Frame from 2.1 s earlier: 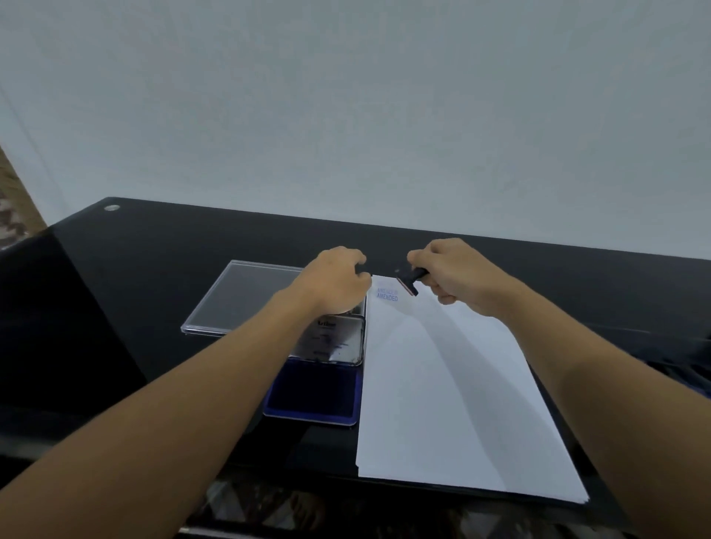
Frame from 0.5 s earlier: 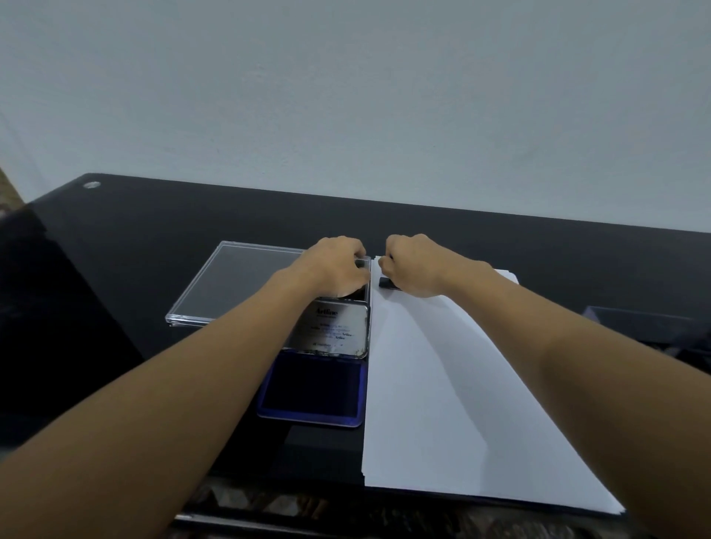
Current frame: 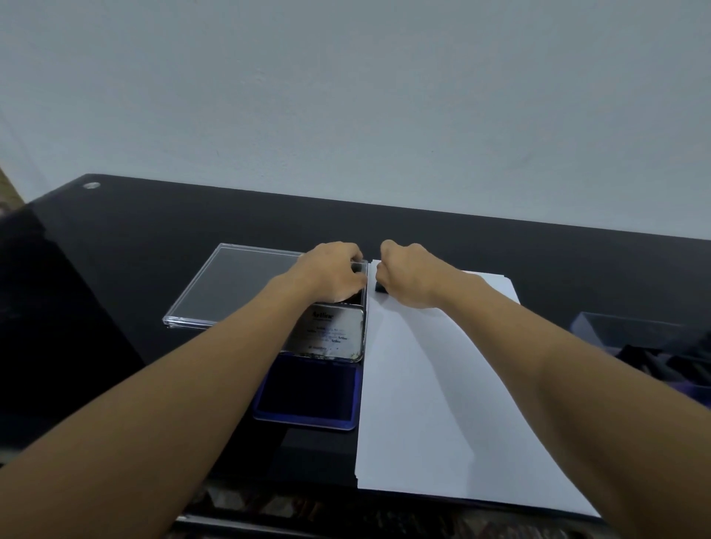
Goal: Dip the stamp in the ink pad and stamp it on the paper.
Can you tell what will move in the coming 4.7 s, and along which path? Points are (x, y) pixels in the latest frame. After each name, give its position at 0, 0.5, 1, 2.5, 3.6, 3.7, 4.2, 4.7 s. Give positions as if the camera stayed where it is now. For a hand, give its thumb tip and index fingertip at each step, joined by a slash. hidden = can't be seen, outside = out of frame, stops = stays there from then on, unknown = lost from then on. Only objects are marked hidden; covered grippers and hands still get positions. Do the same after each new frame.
black rubber stamp with blue cap: (381, 286) (381, 286) (380, 285) (379, 288) (379, 288) (379, 287) (400, 267) (462, 276)
left hand: (364, 274)/(360, 262) (363, 274)/(360, 264) (364, 274)/(361, 263) (363, 274)/(360, 260) (362, 271)/(360, 260) (363, 269)/(361, 257) (359, 245)/(352, 226) (365, 254)/(362, 233)
right hand: (384, 269)/(391, 271) (387, 270)/(395, 273) (385, 266)/(394, 271) (386, 271)/(394, 274) (387, 269)/(393, 273) (386, 267)/(393, 271) (404, 244)/(410, 255) (470, 264)/(468, 273)

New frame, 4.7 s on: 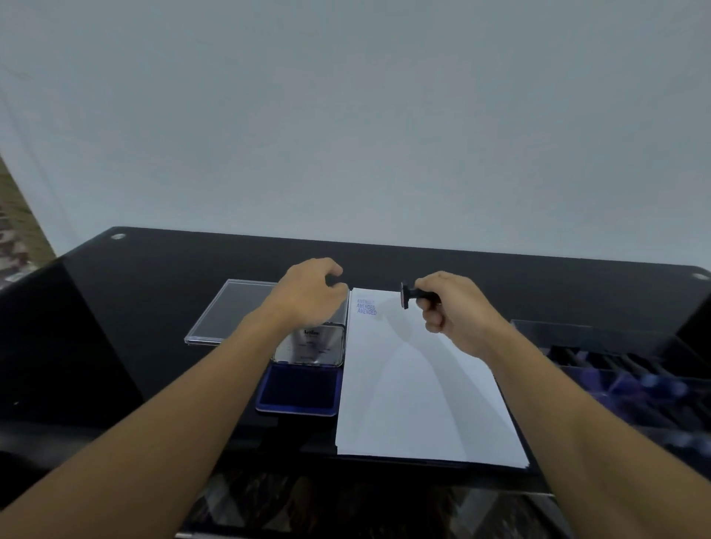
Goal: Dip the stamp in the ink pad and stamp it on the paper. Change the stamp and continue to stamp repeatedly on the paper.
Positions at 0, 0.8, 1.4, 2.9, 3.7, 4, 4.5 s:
black rubber stamp with blue cap: (414, 295) (469, 339) (568, 385) (551, 415) stops
black rubber stamp with purple cap: hidden (616, 385) hidden (602, 382) (534, 318) (441, 331) (335, 346)
left hand: (341, 280)/(340, 266) (411, 324)/(411, 303) (533, 346)/(526, 323) (556, 346)/(537, 318) (427, 323)/(419, 297) (349, 327)/(347, 310) (269, 342)/(265, 320)
right hand: (420, 285)/(418, 292) (476, 331)/(476, 347) (587, 382)/(598, 378) (583, 357)/(586, 364) (520, 297)/(527, 314) (434, 300)/(447, 320) (327, 313)/(354, 332)

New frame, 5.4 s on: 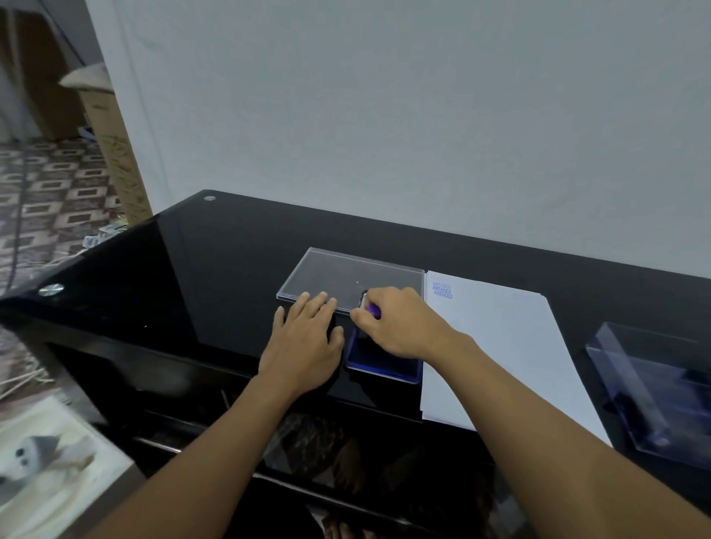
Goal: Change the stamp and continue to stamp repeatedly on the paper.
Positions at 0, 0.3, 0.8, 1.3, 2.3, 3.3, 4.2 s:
black rubber stamp with purple cap: (373, 317) (371, 318) (370, 321) (370, 321) (370, 321) (397, 297) (446, 286)
left hand: (336, 324)/(331, 293) (337, 323)/(331, 292) (338, 323)/(332, 292) (337, 324)/(331, 293) (338, 323)/(332, 292) (358, 289)/(355, 267) (410, 270)/(407, 278)
right hand: (352, 307)/(374, 322) (355, 306)/(370, 322) (357, 317)/(370, 321) (360, 317)/(371, 320) (358, 318)/(369, 319) (389, 283)/(403, 293) (439, 269)/(447, 277)

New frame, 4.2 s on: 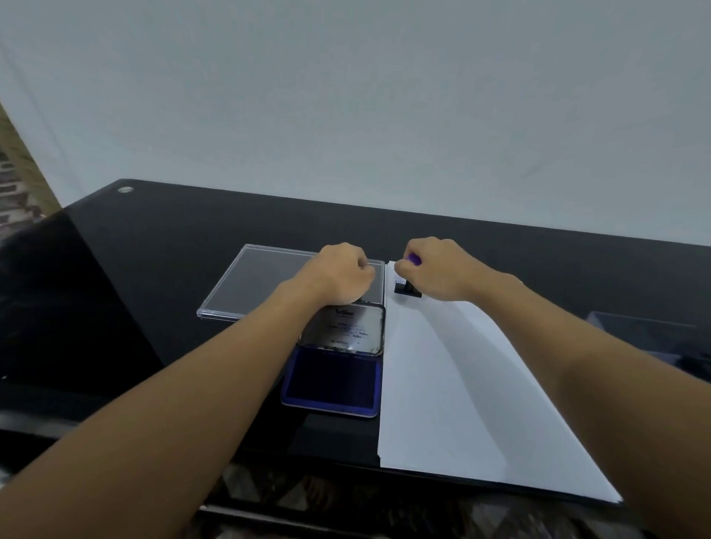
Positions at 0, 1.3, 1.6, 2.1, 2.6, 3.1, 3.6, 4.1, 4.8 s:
black rubber stamp with purple cap: (409, 281) (399, 286) (398, 286) (397, 286) (398, 286) (412, 272) (403, 275) (333, 329) (311, 336)
left hand: (365, 265)/(364, 274) (360, 275)/(352, 291) (362, 277)/(356, 292) (363, 277)/(362, 290) (359, 269)/(360, 275) (344, 258)/(344, 253) (304, 280)/(305, 264) (281, 330)/(281, 305) (276, 344)/(280, 309)
right hand: (399, 262)/(409, 270) (398, 268)/(409, 277) (397, 267)/(409, 277) (396, 269)/(407, 278) (396, 268)/(407, 278) (408, 250)/(418, 263) (392, 251)/(407, 260) (319, 310)/(336, 318) (295, 330)/(312, 339)

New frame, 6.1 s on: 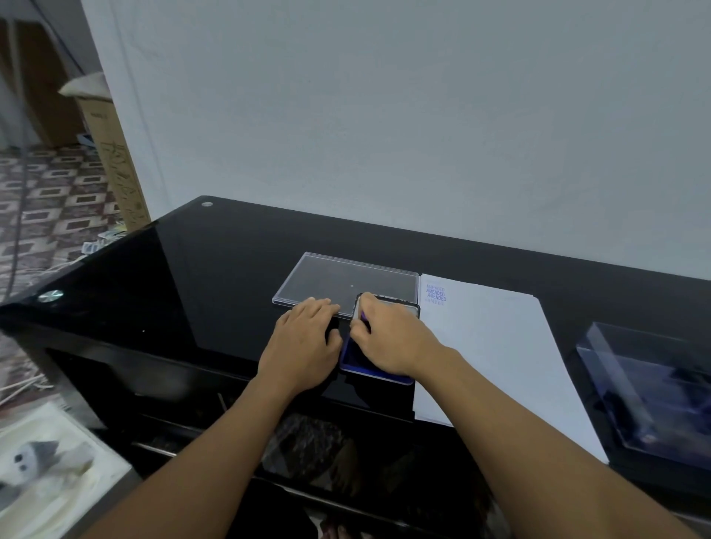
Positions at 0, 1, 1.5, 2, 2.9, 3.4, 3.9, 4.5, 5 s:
black rubber stamp with purple cap: (364, 321) (364, 321) (364, 321) (367, 317) (449, 288) (437, 297) (435, 299) (430, 299) (429, 300)
left hand: (334, 326)/(336, 301) (333, 326)/(336, 302) (334, 326)/(337, 300) (334, 316)/(339, 293) (411, 275)/(413, 279) (403, 286)/(394, 297) (405, 287)/(404, 300) stops
right hand: (354, 318)/(364, 325) (354, 319)/(363, 324) (354, 317)/(365, 324) (356, 315)/(366, 322) (451, 265)/(454, 278) (434, 276)/(439, 287) stops

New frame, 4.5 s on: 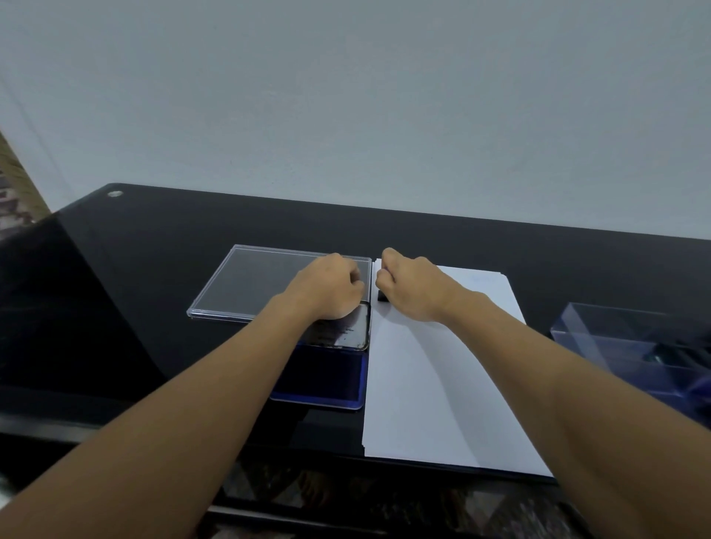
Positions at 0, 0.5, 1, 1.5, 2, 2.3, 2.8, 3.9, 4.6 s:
black rubber stamp with purple cap: (383, 292) (383, 293) (382, 293) (382, 293) (382, 293) (382, 293) (399, 271) (325, 327) (301, 332)
left hand: (353, 283)/(353, 296) (354, 284)/(356, 295) (354, 283)/(357, 293) (354, 283)/(354, 293) (355, 281)/(356, 293) (355, 277)/(357, 289) (339, 260)/(343, 261) (263, 330)/(264, 301) (263, 339)/(258, 303)
right hand: (383, 269)/(393, 279) (384, 269)/(393, 279) (382, 270)/(392, 279) (383, 270)/(393, 279) (383, 269)/(393, 279) (383, 270)/(393, 279) (404, 244)/(409, 261) (312, 302)/(330, 316) (282, 324)/(300, 339)

